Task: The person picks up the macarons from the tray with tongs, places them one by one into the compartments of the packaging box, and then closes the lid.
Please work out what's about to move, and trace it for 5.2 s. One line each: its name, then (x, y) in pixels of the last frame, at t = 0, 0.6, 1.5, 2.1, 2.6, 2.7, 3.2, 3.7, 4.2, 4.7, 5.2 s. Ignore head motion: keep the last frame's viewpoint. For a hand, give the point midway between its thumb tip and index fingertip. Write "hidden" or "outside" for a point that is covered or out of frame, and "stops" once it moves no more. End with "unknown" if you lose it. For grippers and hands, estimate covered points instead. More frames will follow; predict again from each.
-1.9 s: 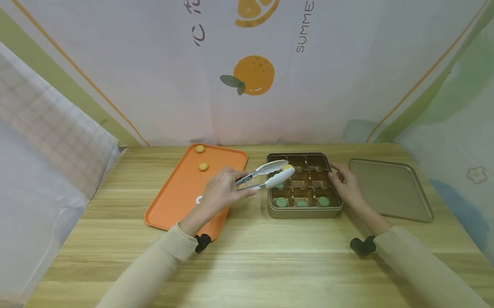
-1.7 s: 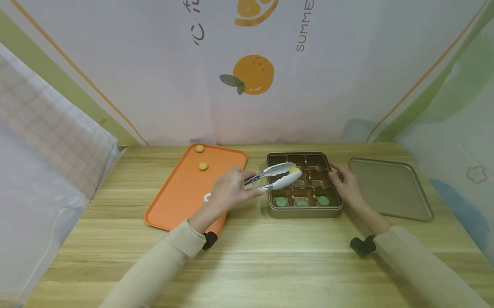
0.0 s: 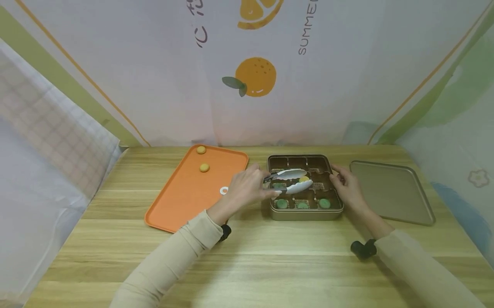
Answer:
metal tongs with white tips: (273, 184) (265, 183) (177, 185) (175, 185) (176, 185) (176, 185) (176, 184) (171, 187) (171, 188) (172, 187) (185, 182)
yellow macaron: (204, 168) (204, 168) (204, 168) (204, 168) (204, 168) (203, 167) (202, 167) (200, 168) (200, 168) (202, 167) (216, 160)
left hand: (271, 185) (263, 184) (177, 185) (174, 187) (175, 186) (175, 186) (175, 186) (169, 188) (169, 189) (170, 188) (185, 184)

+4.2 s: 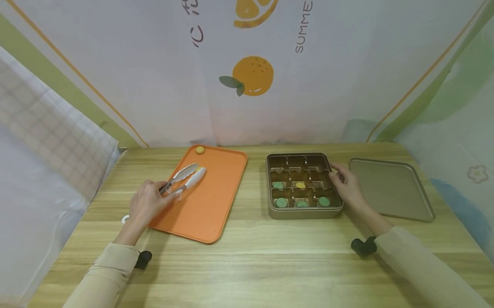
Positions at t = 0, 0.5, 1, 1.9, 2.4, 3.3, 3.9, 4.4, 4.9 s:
metal tongs with white tips: (170, 188) (171, 188) (183, 183) (259, 181) (282, 184) (290, 183) (289, 183) (246, 173) (190, 173)
yellow macaron: (198, 169) (200, 168) (215, 160) (296, 165) (316, 174) (322, 179) (320, 182) stops
left hand: (168, 190) (169, 189) (184, 184) (258, 182) (279, 184) (289, 184) (287, 185) (248, 173) (191, 173)

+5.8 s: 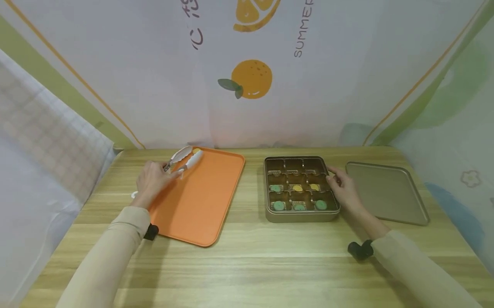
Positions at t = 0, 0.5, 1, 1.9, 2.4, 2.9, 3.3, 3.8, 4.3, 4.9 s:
metal tongs with white tips: (171, 169) (174, 167) (174, 167) (172, 167) (171, 167) (172, 173) (181, 172) (208, 171) (236, 171) (246, 171)
yellow macaron: (196, 151) (196, 151) (196, 151) (196, 151) (195, 151) (197, 152) (208, 150) (241, 152) (268, 158) (277, 162)
left hand: (170, 175) (172, 174) (174, 172) (171, 173) (171, 173) (173, 174) (179, 172) (210, 172) (234, 174) (245, 173)

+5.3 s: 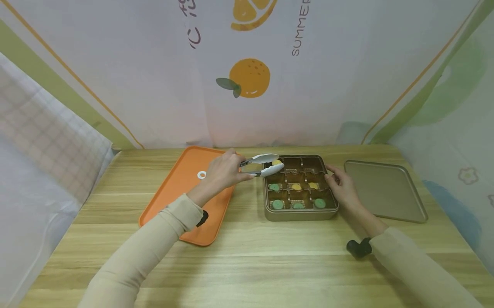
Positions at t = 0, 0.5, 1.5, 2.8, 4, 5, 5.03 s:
metal tongs with white tips: (247, 169) (247, 168) (182, 176) (113, 196) stops
left hand: (246, 171) (246, 172) (183, 175) (112, 195) (247, 157) (357, 185) (356, 185)
right hand: (323, 171) (323, 171) (323, 171) (323, 171) (370, 174) (421, 196) (421, 196)

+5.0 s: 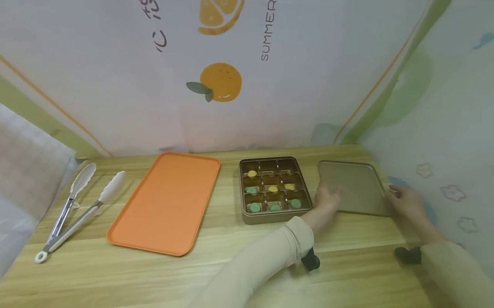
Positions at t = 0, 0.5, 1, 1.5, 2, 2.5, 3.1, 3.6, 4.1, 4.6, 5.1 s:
square metal box lid: (354, 187) (354, 187) (358, 189) (367, 182) (353, 161) (331, 151) (291, 171) (277, 175) (276, 179) stops
right hand: (386, 191) (382, 192) (391, 196) (400, 188) (386, 166) (355, 159) (321, 168) (307, 172) (302, 176) stops

